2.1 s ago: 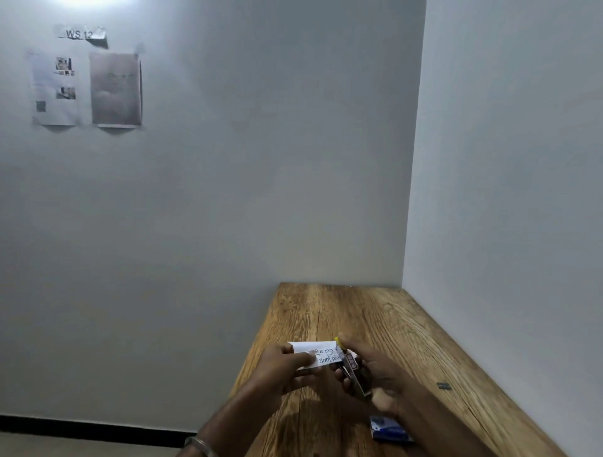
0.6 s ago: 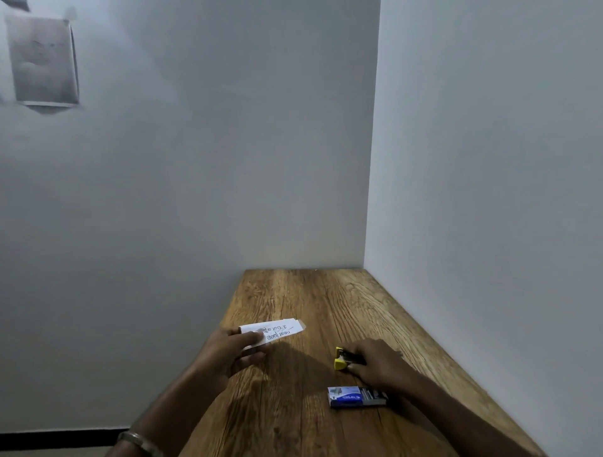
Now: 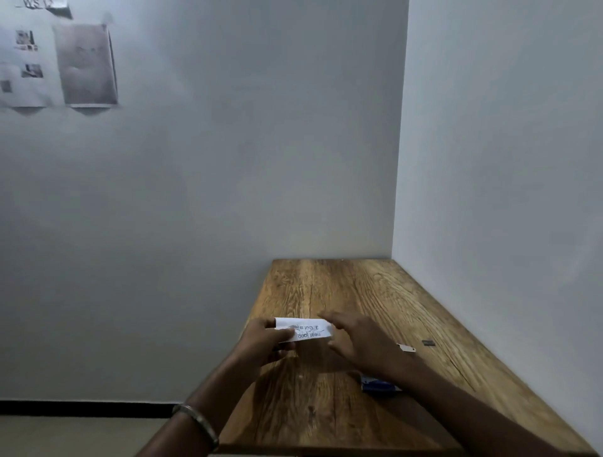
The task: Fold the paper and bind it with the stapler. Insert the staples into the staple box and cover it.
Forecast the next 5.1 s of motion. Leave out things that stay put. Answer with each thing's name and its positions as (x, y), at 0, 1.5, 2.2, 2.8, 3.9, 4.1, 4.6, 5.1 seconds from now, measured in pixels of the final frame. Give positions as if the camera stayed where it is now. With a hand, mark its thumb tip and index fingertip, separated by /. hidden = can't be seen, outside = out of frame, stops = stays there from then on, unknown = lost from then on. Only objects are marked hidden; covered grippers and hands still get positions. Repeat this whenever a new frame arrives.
folded white paper with handwriting: (303, 329) (287, 327) (287, 291) (284, 274) stops
left hand: (294, 331)/(295, 329) (268, 347)/(274, 342) (279, 304)/(272, 312) (278, 286)/(272, 283) (280, 291)/(272, 283) (283, 299)/(276, 293) (302, 332)/(300, 331) (318, 360)/(332, 354)
right hand: (326, 338)/(317, 307) (305, 351)/(308, 355) (298, 308)/(302, 312) (289, 291)/(292, 279) (292, 294)/(299, 283) (299, 302)/(302, 290) (316, 336)/(323, 341) (332, 363)/(331, 365)

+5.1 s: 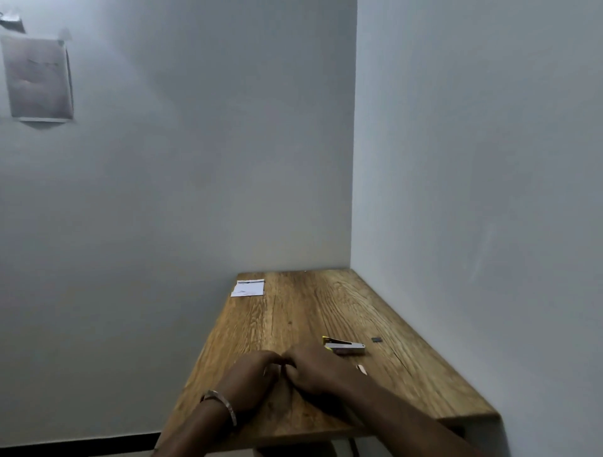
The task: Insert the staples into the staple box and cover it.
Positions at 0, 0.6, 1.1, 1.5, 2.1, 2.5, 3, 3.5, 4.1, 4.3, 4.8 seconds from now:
blue and white staple box: (362, 370) (362, 370) (362, 370) (362, 370) (329, 366) (331, 366) (331, 367) stops
small strip of metal staples: (377, 339) hidden hidden hidden hidden (355, 339) (348, 345) hidden hidden hidden hidden
left hand: (276, 363)/(289, 356) (316, 359)/(314, 348) (331, 381)/(327, 354) (326, 378)/(323, 364) stops
right hand: (288, 364)/(289, 367) (364, 320)/(356, 309) (374, 339)/(372, 336) (370, 337)/(367, 334) (352, 332)/(347, 325) (357, 340)/(345, 333) (348, 351)/(343, 341) (341, 374)/(335, 354) (344, 372)/(340, 363) (345, 373)/(341, 367) (360, 378)/(353, 358)

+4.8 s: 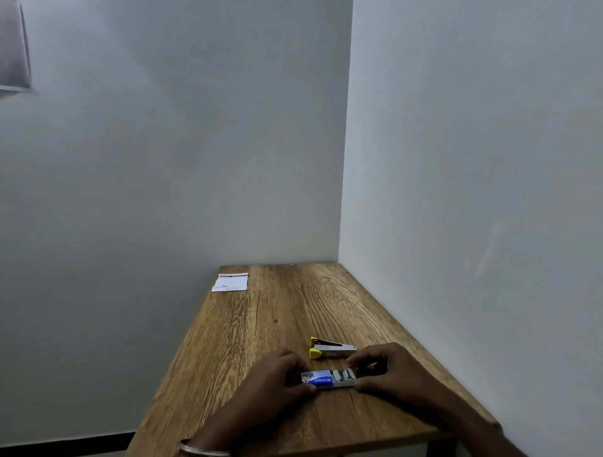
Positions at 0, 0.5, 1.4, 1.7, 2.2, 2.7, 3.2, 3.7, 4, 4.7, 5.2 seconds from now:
yellow and silver stapler: (332, 350) (332, 350) (332, 350) (332, 350) (332, 350) (329, 346) (301, 350) (295, 345) (295, 345) (290, 351) (291, 350)
blue and white staple box: (323, 379) (323, 379) (318, 377) (318, 377) (316, 377) (317, 375) (317, 376) (321, 376) (312, 373) (289, 341) (292, 343)
left hand: (315, 384)/(312, 369) (316, 382)/(312, 369) (315, 381)/(311, 367) (315, 381)/(310, 367) (315, 380)/(310, 367) (316, 379)/(307, 356) (280, 339)/(280, 349) (315, 371)/(305, 357) (306, 375)/(308, 358) (283, 343)/(287, 330) (285, 348)/(289, 332)
right hand: (353, 385)/(346, 362) (347, 378)/(341, 369) (333, 378)/(328, 368) (333, 377)/(332, 369) (329, 379)/(325, 359) (338, 348)/(337, 331) (312, 350)/(306, 337) (317, 357)/(313, 342) (316, 373)/(309, 361) (298, 343)/(295, 336) (301, 348)/(298, 338)

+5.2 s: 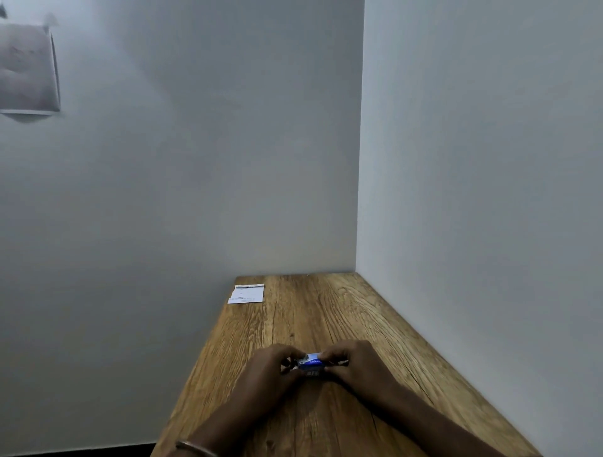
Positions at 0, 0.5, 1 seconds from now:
yellow and silver stapler: (310, 370) (318, 347) (320, 314)
blue and white staple box: (311, 361) (318, 339) (320, 311)
left hand: (303, 368)/(307, 351) (311, 342)/(315, 331) (315, 310)/(317, 305)
right hand: (320, 368)/(317, 357) (327, 342)/(323, 332) (329, 310)/(324, 306)

